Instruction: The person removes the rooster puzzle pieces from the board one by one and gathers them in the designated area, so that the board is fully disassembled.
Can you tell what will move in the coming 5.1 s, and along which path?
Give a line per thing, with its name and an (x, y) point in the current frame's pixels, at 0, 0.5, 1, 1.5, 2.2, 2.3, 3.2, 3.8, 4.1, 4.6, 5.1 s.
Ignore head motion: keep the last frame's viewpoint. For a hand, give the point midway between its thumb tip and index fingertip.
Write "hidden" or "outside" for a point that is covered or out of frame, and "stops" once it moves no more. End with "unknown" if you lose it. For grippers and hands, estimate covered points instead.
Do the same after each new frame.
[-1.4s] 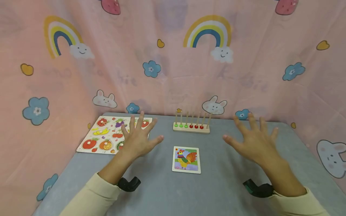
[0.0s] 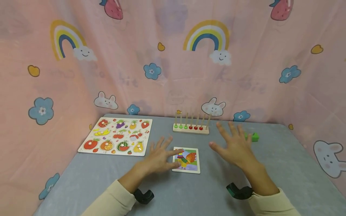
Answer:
right hand: (218, 132) (213, 135) (207, 136) (197, 136) (186, 142) (185, 143) (184, 152) stops

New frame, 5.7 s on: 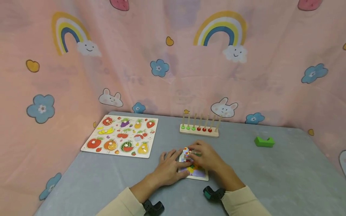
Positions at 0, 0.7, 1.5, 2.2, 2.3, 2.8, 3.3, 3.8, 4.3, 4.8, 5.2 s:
jigsaw piece with rooster head and sun: (187, 152) (218, 150) (233, 156) (231, 161) stops
right hand: (192, 152) (224, 149) (239, 156) (236, 160) (238, 158) (237, 147) (220, 144) (204, 146) (198, 150) (196, 156) (197, 156)

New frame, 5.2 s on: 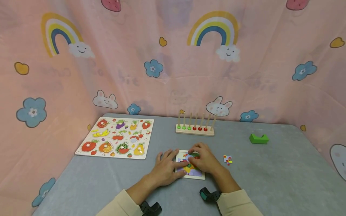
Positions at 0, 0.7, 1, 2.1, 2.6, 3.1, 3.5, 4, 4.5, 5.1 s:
light blue jigsaw piece: (189, 156) (189, 157) (188, 156) (189, 154) (196, 150) (210, 148) (228, 147) (240, 151) (246, 156) (246, 160)
right hand: (193, 156) (193, 156) (195, 154) (193, 152) (202, 149) (216, 147) (234, 147) (245, 151) (251, 155) (251, 158)

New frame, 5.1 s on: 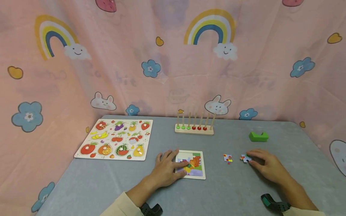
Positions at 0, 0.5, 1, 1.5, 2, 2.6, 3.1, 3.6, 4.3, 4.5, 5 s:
right hand: (251, 157) (252, 157) (246, 152) (228, 144) (207, 144) (201, 150) (200, 155) (200, 156) (201, 155) (200, 154) (202, 150)

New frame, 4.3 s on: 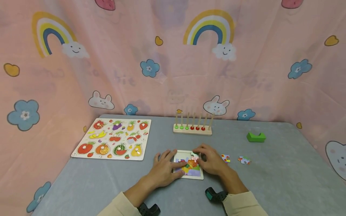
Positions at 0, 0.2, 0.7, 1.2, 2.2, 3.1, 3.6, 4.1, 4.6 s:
green and orange rooster tail jigsaw piece: (195, 157) (195, 157) (197, 153) (207, 149) (249, 150) (263, 160) (264, 163) stops
right hand: (199, 155) (198, 154) (200, 150) (212, 147) (253, 149) (267, 158) (268, 161) (263, 150) (240, 147)

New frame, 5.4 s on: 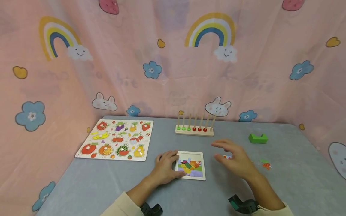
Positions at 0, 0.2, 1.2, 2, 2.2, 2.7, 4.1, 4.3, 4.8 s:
lavender, green and yellow jigsaw piece: (182, 165) (182, 165) (182, 165) (182, 165) (182, 165) (182, 163) (181, 163) (183, 159) (202, 154)
right hand: (216, 149) (210, 150) (188, 157) (190, 162) (190, 162) (187, 162) (187, 162) (188, 158) (206, 153)

